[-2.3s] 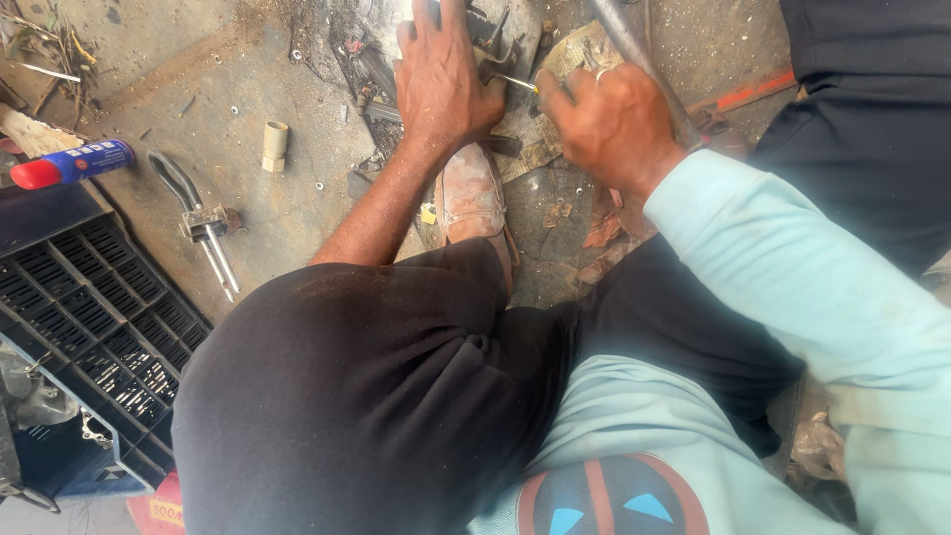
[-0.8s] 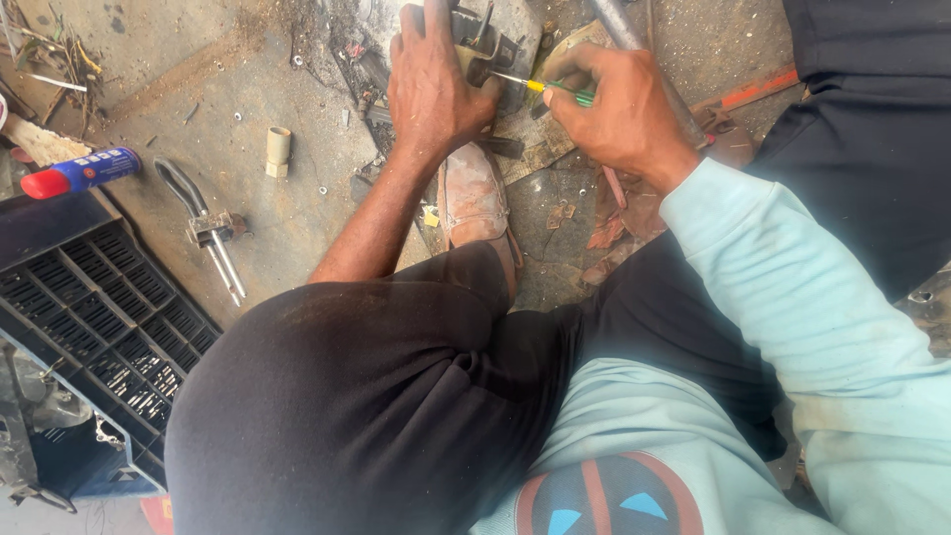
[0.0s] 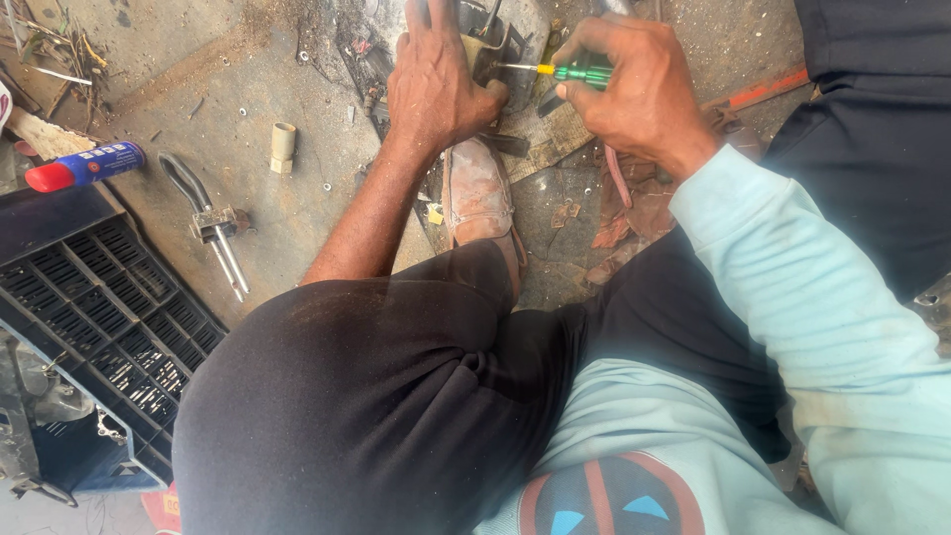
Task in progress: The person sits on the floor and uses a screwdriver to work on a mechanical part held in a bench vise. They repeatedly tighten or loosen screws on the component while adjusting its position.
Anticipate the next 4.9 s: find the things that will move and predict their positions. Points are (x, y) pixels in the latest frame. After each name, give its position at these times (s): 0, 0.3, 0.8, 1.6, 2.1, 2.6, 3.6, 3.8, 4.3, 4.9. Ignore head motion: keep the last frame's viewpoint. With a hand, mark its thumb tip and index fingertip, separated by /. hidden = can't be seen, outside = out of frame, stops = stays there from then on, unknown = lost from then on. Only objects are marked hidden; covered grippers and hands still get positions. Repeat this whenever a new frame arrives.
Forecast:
green and yellow screwdriver: (547, 70) (547, 68) (545, 71) (544, 72) (546, 74) (542, 56) (539, 108) (542, 104) (540, 105) (531, 109)
left hand: (488, 84)/outside (482, 59)/outside (455, 44)/outside (453, 43)/outside (455, 41)/outside (457, 37)/outside (447, 49)/outside (454, 74)/(453, 12) (500, 121)/(462, 6) (503, 110)/(469, 11)
right hand: (560, 79)/(567, 65) (563, 67)/(571, 54) (558, 76)/(564, 60) (563, 76)/(565, 64) (559, 84)/(570, 66) (499, 57)/(505, 60) (555, 128)/(549, 97) (554, 118)/(548, 99) (554, 114)/(546, 97) (538, 114)/(533, 99)

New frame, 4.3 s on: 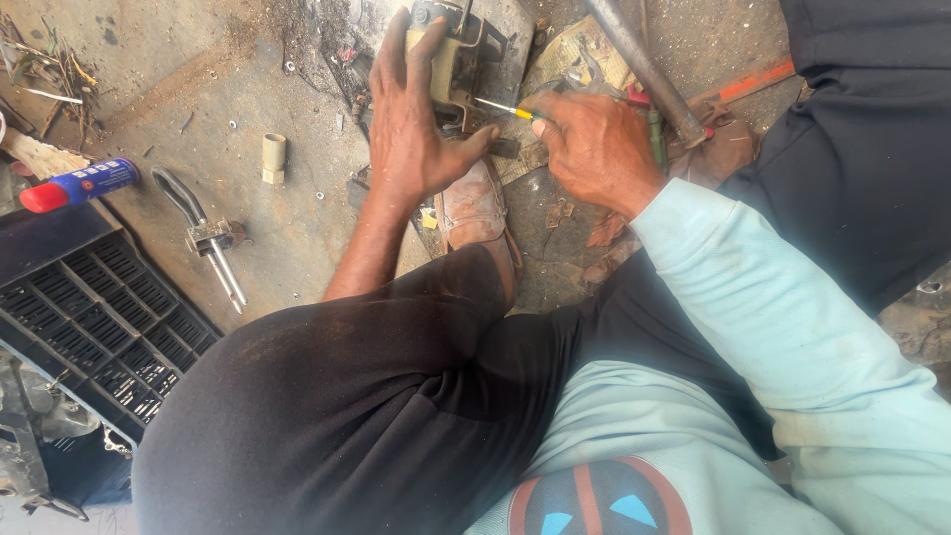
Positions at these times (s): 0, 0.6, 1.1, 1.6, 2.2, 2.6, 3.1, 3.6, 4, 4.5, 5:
green and yellow screwdriver: (523, 114) (513, 119) (516, 118) (516, 111) (504, 109) (515, 109) (511, 114) (509, 115) (510, 116) (496, 119) (513, 124)
right hand: (537, 123)/(528, 106) (520, 124)/(516, 108) (522, 129)/(519, 111) (523, 122)/(519, 108) (514, 115)/(517, 118) (516, 122)/(518, 108) (512, 128)/(515, 106) (521, 119)/(520, 122) (520, 122)/(501, 107) (511, 130)/(493, 112) (510, 133)/(493, 112)

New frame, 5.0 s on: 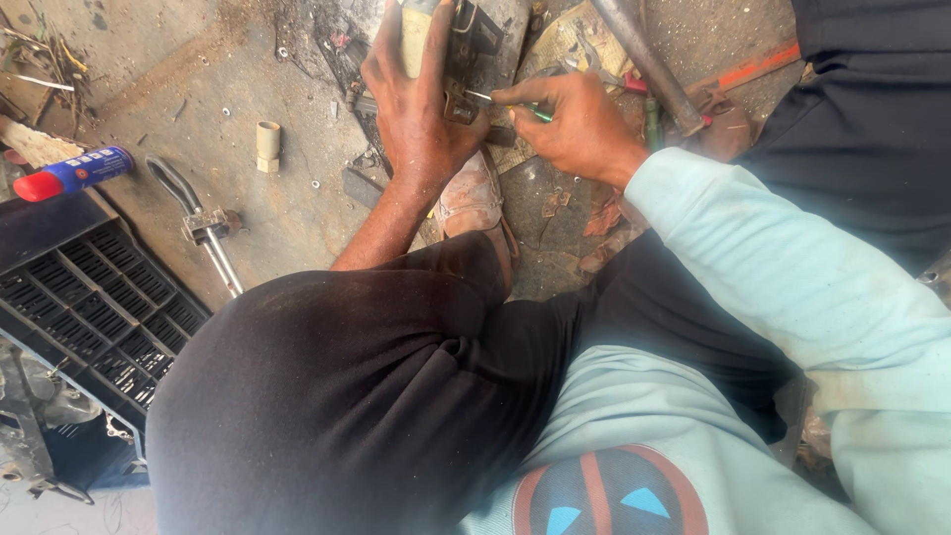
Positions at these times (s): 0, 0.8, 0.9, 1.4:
green and yellow screwdriver: (517, 104) (522, 99) (520, 93) (585, 46)
metal-handled hammer: (632, 37) (632, 37) (632, 37) outside
left hand: (475, 108)/(445, 8) (481, 106)/(446, 5) (488, 112)/(444, 5) (436, 106)/outside
right hand: (515, 113)/(498, 92) (528, 119)/(495, 94) (530, 120)/(503, 89) (598, 87)/(622, 58)

